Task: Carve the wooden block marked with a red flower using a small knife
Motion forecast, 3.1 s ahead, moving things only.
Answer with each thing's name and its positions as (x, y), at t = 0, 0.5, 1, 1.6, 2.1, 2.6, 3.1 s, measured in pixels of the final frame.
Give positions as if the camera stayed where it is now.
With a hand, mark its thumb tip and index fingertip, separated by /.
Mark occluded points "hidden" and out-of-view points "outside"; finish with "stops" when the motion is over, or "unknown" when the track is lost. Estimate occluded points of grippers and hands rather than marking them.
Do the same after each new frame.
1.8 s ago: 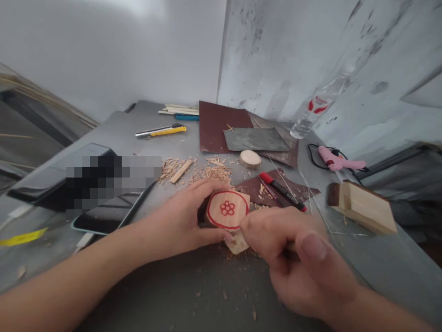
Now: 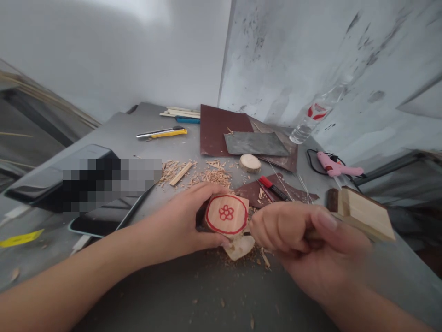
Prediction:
small wooden-handled carving knife: (304, 233) (290, 244) (284, 228) (306, 234) (312, 240) (289, 231) (315, 235)
right hand: (306, 205)/(309, 249) (291, 218)/(288, 260) (286, 191)/(287, 235) (312, 203)/(308, 248) (311, 208)/(309, 254) (284, 198)/(286, 244) (322, 202)/(316, 249)

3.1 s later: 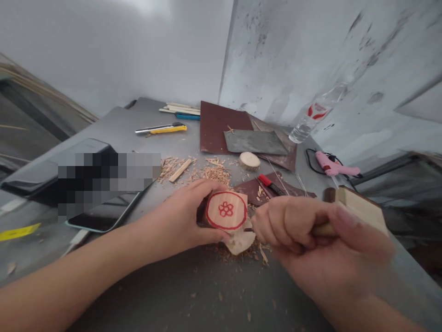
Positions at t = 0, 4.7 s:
small wooden-handled carving knife: (314, 230) (262, 238)
left hand: (229, 234)/(228, 196) (238, 240)/(235, 200)
right hand: (323, 197)/(314, 244) (305, 251)/(281, 256)

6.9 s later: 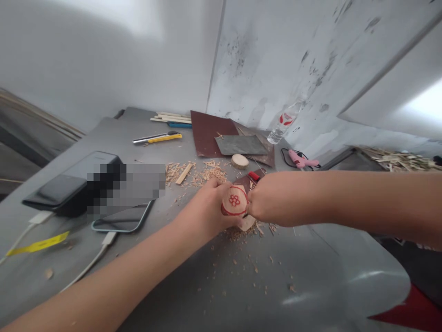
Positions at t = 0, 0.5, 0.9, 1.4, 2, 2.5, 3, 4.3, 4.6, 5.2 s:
wooden block with red flower: (234, 202) (231, 204) (230, 196) (237, 198) (235, 189) (232, 189) (229, 196) (233, 206) (232, 207) (236, 198)
small wooden-handled carving knife: (247, 214) (271, 192) (253, 182) (258, 183) (254, 179) (249, 194) (256, 194) hidden (266, 196) (262, 186)
left hand: (241, 220)/(236, 194) (239, 220)/(234, 191) (238, 213)/(231, 181) (242, 219)/(237, 183) (237, 207)/(233, 174) (238, 204)/(227, 166) (239, 193)/(228, 179) (241, 203)/(231, 191) (239, 205)/(229, 191) (231, 202)/(230, 188)
right hand: (271, 204)/(273, 219) (263, 187)/(249, 186) (246, 183)/(235, 180) (254, 192)/(240, 177) (251, 187)/(240, 172) (243, 196)/(230, 193) (252, 196)/(241, 204) unknown

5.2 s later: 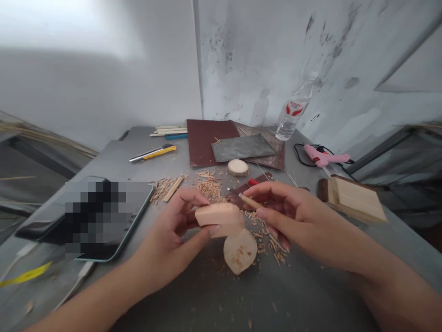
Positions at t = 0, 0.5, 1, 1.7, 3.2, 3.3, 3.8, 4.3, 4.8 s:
wooden block with red flower: (220, 219) (225, 238) (221, 245) (221, 248) stops
small wooden-handled carving knife: (253, 203) (285, 192) (270, 201) (268, 215) (268, 203) (281, 198) (267, 216) (279, 210) (291, 205)
left hand: (214, 224)/(210, 207) (222, 260)/(234, 243) (222, 272)/(237, 228) (225, 278)/(238, 229) (219, 265)/(235, 228) (219, 265)/(235, 229) (224, 267)/(236, 231) (223, 271)/(234, 234) (218, 268)/(234, 225)
right hand: (254, 208)/(244, 201) (275, 181)/(278, 181) (278, 180)/(273, 225) (269, 187)/(281, 223) (267, 177)/(277, 215) (274, 174)/(284, 212) (265, 194)/(263, 239) (253, 202)/(255, 241) (301, 171)/(293, 221)

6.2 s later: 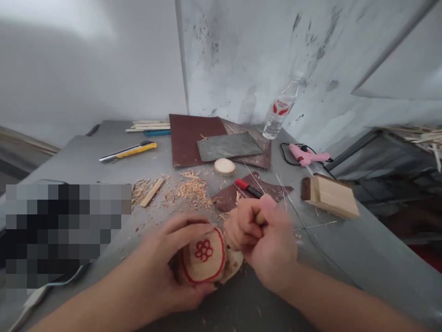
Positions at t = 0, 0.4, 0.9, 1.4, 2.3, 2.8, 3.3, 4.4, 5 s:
wooden block with red flower: (203, 255) (205, 255) (204, 255) (192, 237) (202, 251) (204, 247) (206, 246) (205, 245) (213, 241)
small wooden-handled carving knife: (258, 219) (270, 223) (236, 260) (279, 222) (227, 221) (228, 224) (229, 224) (229, 225) (234, 218)
left hand: (205, 273)/(217, 232) (205, 271)/(218, 231) (206, 275)/(219, 235) (191, 258)/(205, 207) (208, 279)/(218, 227) (113, 214)/(79, 237) (92, 214)/(76, 234) unknown
right hand: (253, 191)/(255, 237) (273, 191)/(276, 245) (239, 241)/(242, 271) (281, 206)/(281, 241) (215, 242)/(214, 223) (213, 242)/(209, 227) (214, 240)/(208, 223) (212, 241)/(206, 221) (216, 231)/(226, 233)

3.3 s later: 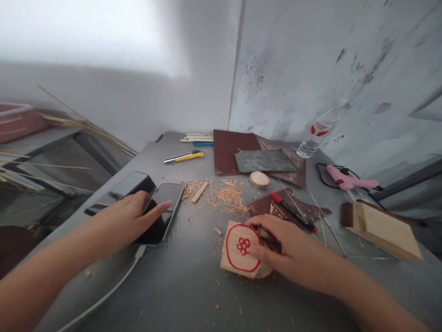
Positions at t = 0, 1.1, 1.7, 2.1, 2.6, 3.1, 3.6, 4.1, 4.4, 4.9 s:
wooden block with red flower: (242, 249) (242, 248) (249, 246) (249, 252) (250, 252) (246, 252) (243, 252) (230, 226) (229, 227) (225, 223)
small wooden-handled carving knife: (264, 234) (264, 235) (269, 230) (277, 234) (312, 223) (298, 255) (302, 265) (297, 262) (277, 253) (273, 251)
round wood slice with dark spots: (264, 268) (264, 268) (264, 268) (264, 268) (264, 268) (264, 268) (264, 268) (264, 268) (257, 262) (250, 255)
right hand: (251, 245)/(243, 229) (250, 245)/(242, 227) (252, 237)/(261, 242) (260, 230)/(277, 249) (335, 190)/(319, 242) (298, 242)/(294, 281) (301, 274)/(280, 302) (297, 237)/(291, 267) (267, 268)/(254, 247) (257, 262)/(250, 248)

